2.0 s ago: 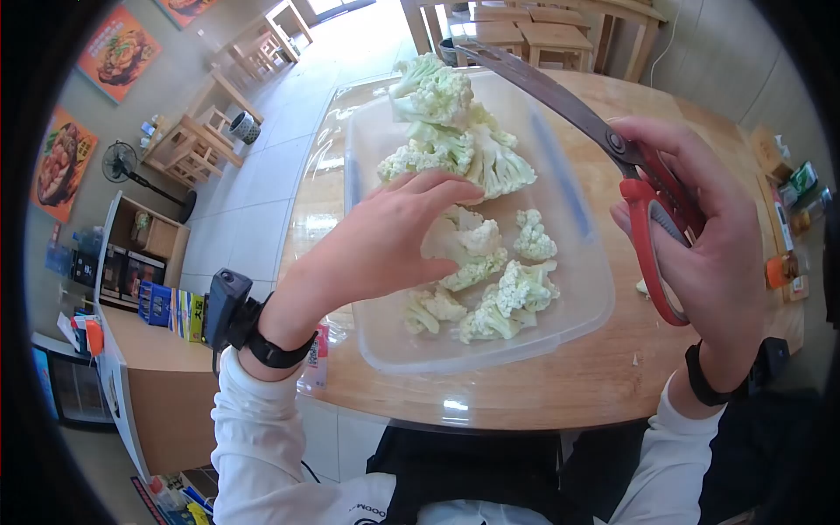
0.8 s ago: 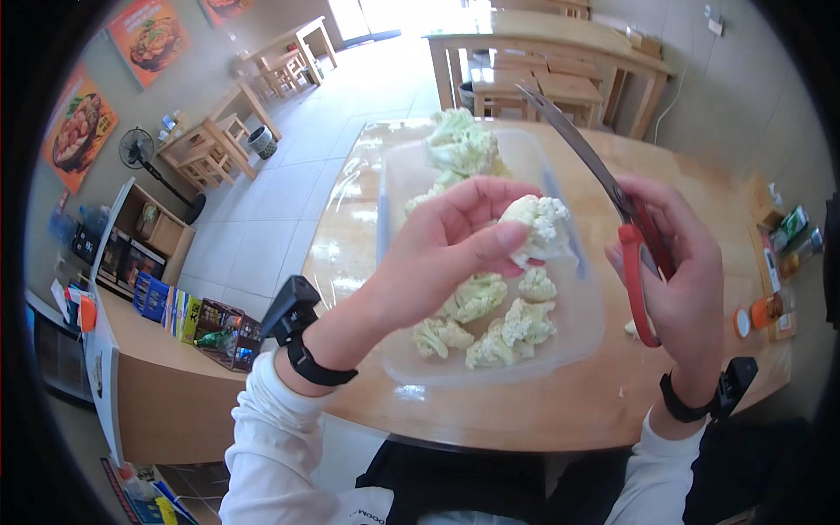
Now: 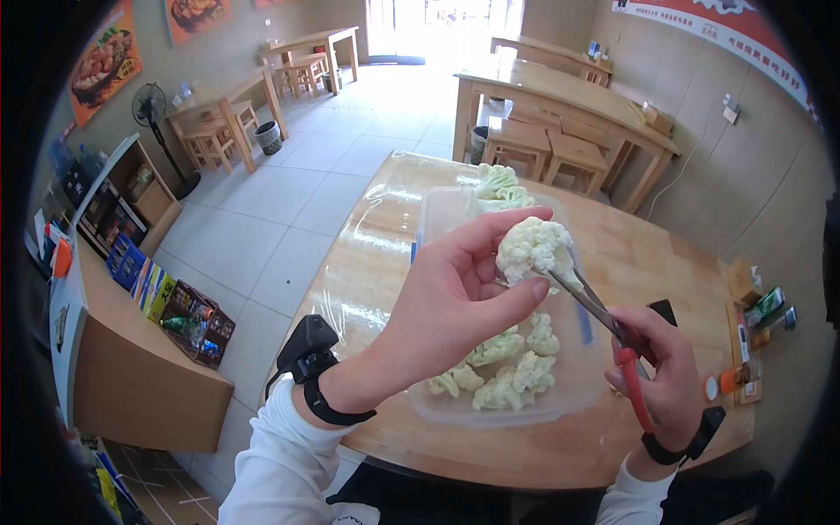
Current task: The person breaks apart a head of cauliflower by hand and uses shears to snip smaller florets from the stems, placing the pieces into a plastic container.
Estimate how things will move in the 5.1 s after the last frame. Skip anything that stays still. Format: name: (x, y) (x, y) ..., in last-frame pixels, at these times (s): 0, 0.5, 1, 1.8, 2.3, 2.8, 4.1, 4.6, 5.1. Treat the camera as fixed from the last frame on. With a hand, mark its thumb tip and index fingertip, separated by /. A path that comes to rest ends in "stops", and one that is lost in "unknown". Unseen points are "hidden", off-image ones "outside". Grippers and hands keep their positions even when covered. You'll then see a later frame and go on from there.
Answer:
red-handled kitchen shears: (619, 336) (611, 335) (597, 332) (633, 292) (628, 301) (615, 305) (645, 272) (637, 307) (613, 315)
large cauliflower chunk: (479, 256) (479, 256) (479, 256) (479, 256) (479, 256) (479, 256) (559, 256) (510, 209) (516, 211)
small round cauliflower floret: (535, 252) (535, 253) (529, 241) (557, 296) (552, 340) stops
left hand: (543, 290)/(543, 211) (545, 284)/(545, 221) (538, 269)/(533, 221) (561, 321)/(570, 270) (525, 341)/(553, 287) (476, 336)/(507, 315) (560, 289)/(545, 239) (505, 221)/(507, 206) unknown
right hand: (602, 376)/(608, 315) (596, 370)/(600, 314) (582, 370)/(585, 314) (589, 354)/(618, 274) (599, 353)/(613, 291) (596, 342)/(607, 292) (644, 278)/(628, 260) (622, 338)/(637, 285) (606, 343)/(615, 299)

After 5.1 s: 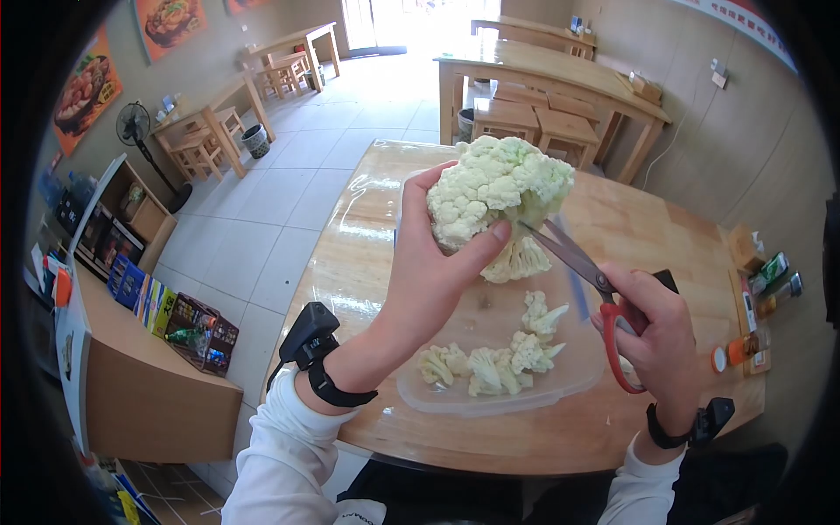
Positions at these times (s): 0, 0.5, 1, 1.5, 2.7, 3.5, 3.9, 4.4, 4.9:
red-handled kitchen shears: (605, 289) (615, 288) (656, 251) (652, 247) (644, 240) (612, 249) (622, 253) (589, 294) (587, 293)
large cauliflower chunk: (491, 185) (498, 187) (557, 250) (556, 249) (468, 236) (467, 295) (467, 324) stops
small branching cauliflower floret: hidden hidden hidden (616, 264) (590, 263) (554, 270) (525, 240) (492, 210) (494, 216)
right hand: (600, 319)/(606, 271) (608, 314)/(609, 276) (581, 284)/(642, 220) (584, 292)/(636, 221) (603, 294)/(615, 219) (576, 295)/(587, 230) (584, 289)/(600, 227) (567, 335)/(573, 273) (565, 333)/(573, 276)

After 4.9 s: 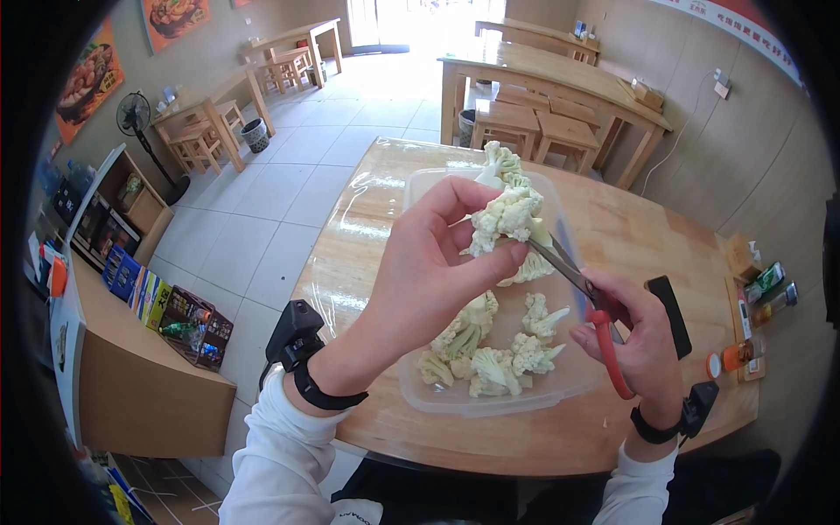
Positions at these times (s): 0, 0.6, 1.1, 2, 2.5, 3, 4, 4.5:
red-handled kitchen shears: (592, 297) (585, 299) (593, 303) (617, 282) (602, 277) (609, 266) (646, 275) (596, 298)
large cauliflower chunk: (467, 325) (467, 325) (467, 325) (474, 320) (477, 317) (536, 247) (499, 214) (504, 201)
small branching cauliflower floret: (507, 218) (508, 220) (513, 236) (555, 294) hidden hidden hidden hidden
left hand: (525, 250)/(510, 207) (522, 249)/(508, 211) (524, 255)/(501, 227) (535, 329)/(544, 289) (456, 333)/(469, 291) (502, 284)/(531, 243) (470, 192)/(495, 168) (499, 236)/(474, 146)
right hand: (570, 335)/(578, 280) (562, 337)/(570, 286) (581, 329)/(585, 290) (566, 320)/(590, 264) (578, 302)/(587, 265) (581, 291)/(590, 252) (622, 311)/(631, 257) (577, 335)/(585, 281)

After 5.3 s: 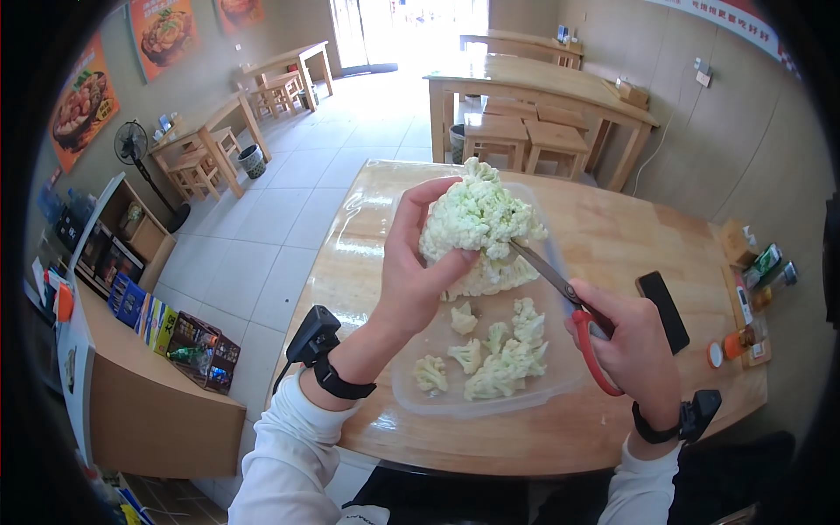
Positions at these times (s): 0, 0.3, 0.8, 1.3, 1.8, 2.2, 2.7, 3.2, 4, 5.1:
red-handled kitchen shears: (576, 301) (609, 304) (618, 250) (611, 235) (587, 259) (561, 302) (549, 309) (548, 312) (599, 264) (584, 260)
large cauliflower chunk: (480, 223) (476, 220) (517, 277) (460, 324) (460, 324) (460, 324) (460, 324) (460, 324) hidden (472, 318)
long-stemmed cauliflower floret: hidden hidden (586, 275) (593, 269) (482, 215) (457, 203) (466, 209) (473, 212) (541, 288) (519, 324)
left hand: (470, 250)/(455, 184) (450, 229)/(444, 176) (521, 317)/(527, 233) (483, 322)/(504, 267) (482, 242)/(475, 220) (456, 228)/(437, 204) (469, 237)/(453, 221) (475, 241)/(458, 227) (521, 306)/(514, 284) (452, 341)/(480, 276)
right hand: (579, 324)/(574, 285) (604, 329)/(601, 296) (545, 302)/(598, 231) (611, 300)/(578, 251) (555, 294)/(568, 245) (535, 345)/(546, 289) (524, 352)/(534, 300) (527, 340)/(536, 308) (543, 311)/(568, 257) (559, 292)/(566, 254)

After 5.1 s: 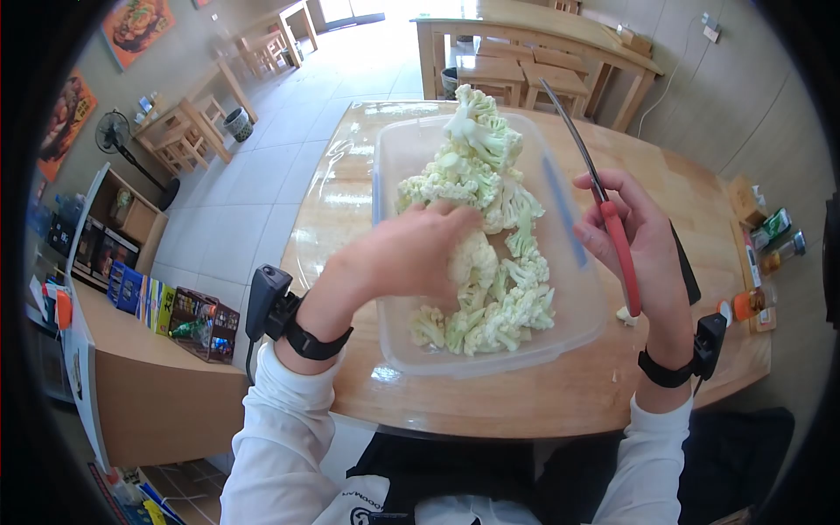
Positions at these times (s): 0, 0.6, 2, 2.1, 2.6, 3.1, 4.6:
red-handled kitchen shears: (601, 194) (620, 225) (583, 251) (590, 252) (615, 212) (585, 203) (682, 185)
large cauliflower chunk: (470, 262) (446, 163) (465, 173) (471, 181) (442, 211) (487, 211) (467, 183)
left hand: (448, 289)/(478, 213) (379, 190)/(461, 96) (433, 226)/(500, 150) (437, 229)/(507, 158) (397, 284)/(434, 117) (506, 262)/(498, 142) (464, 228)/(456, 121)
right hand: (572, 231)/(579, 186) (586, 261)/(590, 203) (581, 276)/(580, 245) (587, 275)/(588, 247) (582, 252)/(584, 211) (512, 268)/(556, 166) (611, 218)/(638, 152)

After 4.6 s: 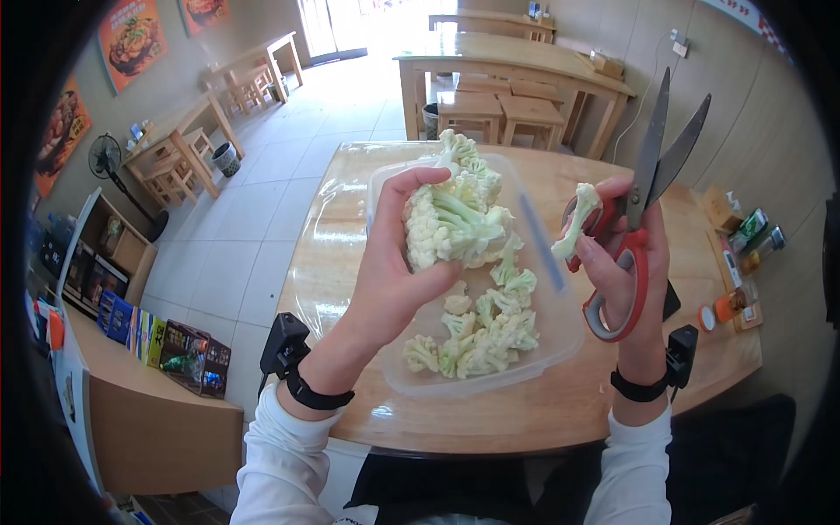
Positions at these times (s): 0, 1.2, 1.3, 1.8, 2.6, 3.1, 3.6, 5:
red-handled kitchen shears: (637, 210) (610, 227) (608, 252) (629, 211) (556, 300) (553, 305) (531, 312) (628, 378)
large cauliflower chunk: (454, 226) (465, 248) (461, 253) (456, 239) (462, 199) (477, 204) (462, 203) (427, 253)
thin cauliflower stem sliver: (576, 220) (559, 275) (565, 282) (584, 304) hidden hidden hidden hidden
left hand: (453, 263)/(443, 172) (485, 278)/(457, 207) (487, 296)/(469, 212) (421, 202)/(451, 187) (442, 246)/(395, 148) (469, 256)/(416, 161) (459, 259)/(392, 177) (619, 330)/(617, 278)
right hand: (576, 245)/(597, 187) (565, 267)/(576, 214) (596, 291)/(589, 248) (610, 242)/(616, 213) (545, 336)/(539, 295) (535, 347)/(532, 300) (511, 354)/(510, 318) (620, 381)/(613, 382)

